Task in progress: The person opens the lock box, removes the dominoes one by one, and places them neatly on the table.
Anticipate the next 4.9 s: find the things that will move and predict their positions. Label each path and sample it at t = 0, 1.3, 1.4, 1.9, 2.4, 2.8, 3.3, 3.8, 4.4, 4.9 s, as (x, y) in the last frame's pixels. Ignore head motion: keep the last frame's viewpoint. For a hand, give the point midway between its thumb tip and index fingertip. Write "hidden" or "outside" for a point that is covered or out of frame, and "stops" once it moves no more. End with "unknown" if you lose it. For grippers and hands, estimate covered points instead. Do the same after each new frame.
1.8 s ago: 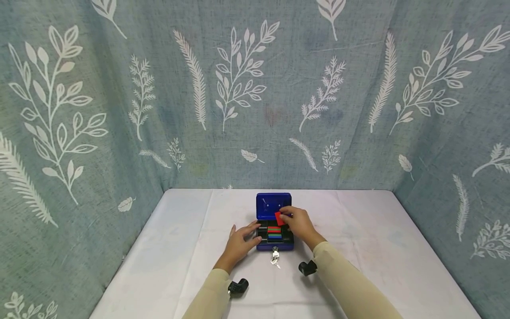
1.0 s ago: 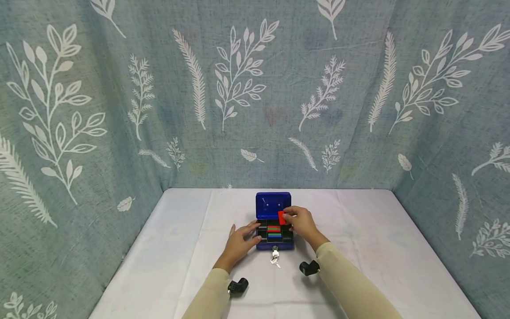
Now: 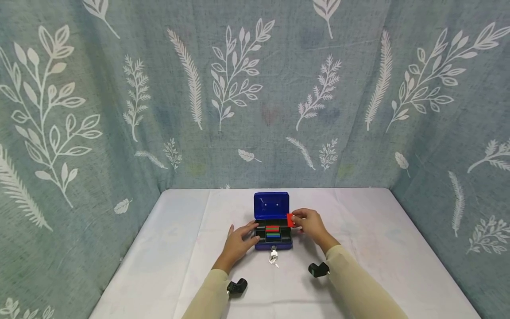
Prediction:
red domino: (290, 220) (301, 225) (302, 226) (306, 231) stops
right hand: (283, 215) (293, 221) (294, 222) (298, 227) (298, 228) stops

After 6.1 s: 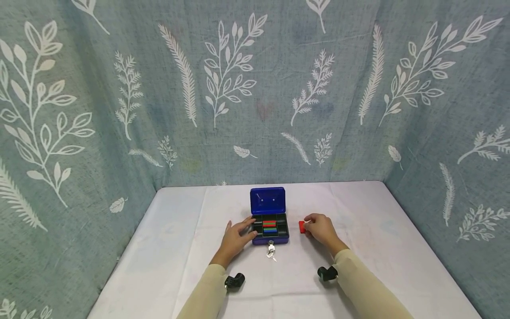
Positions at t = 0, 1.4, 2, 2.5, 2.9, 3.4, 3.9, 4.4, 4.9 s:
right hand: (295, 223) (268, 214) (260, 215) (258, 217) (257, 220) stops

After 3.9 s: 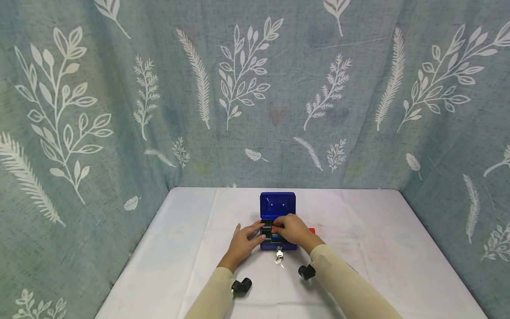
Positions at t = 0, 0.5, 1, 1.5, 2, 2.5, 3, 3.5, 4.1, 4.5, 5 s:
red domino: (276, 228) (276, 228) (276, 226) (278, 223) (280, 221) (283, 222) (288, 220) (293, 220) (301, 221) (305, 223) (309, 225)
right hand: (264, 226) (264, 227) (266, 227) (268, 223) (271, 218) (274, 216) (278, 215) (284, 215) (292, 216) (296, 218) (300, 220)

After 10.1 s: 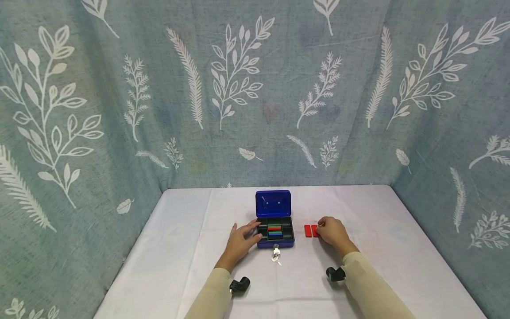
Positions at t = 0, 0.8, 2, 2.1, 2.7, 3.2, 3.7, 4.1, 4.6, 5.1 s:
right hand: (309, 227) (300, 218) (274, 214) (273, 215) (265, 221) (262, 223) (260, 227) (261, 228) (261, 227) (264, 217)

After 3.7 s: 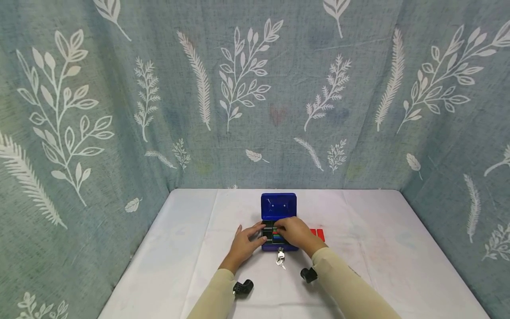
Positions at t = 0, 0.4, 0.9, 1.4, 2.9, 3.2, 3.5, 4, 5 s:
green domino: (277, 229) (277, 230) (277, 228) (280, 224) (292, 226) (295, 226) (298, 229) (305, 229) (315, 232)
right hand: (266, 229) (266, 230) (266, 229) (270, 220) (282, 221) (285, 221) (288, 223) (295, 224) (306, 227)

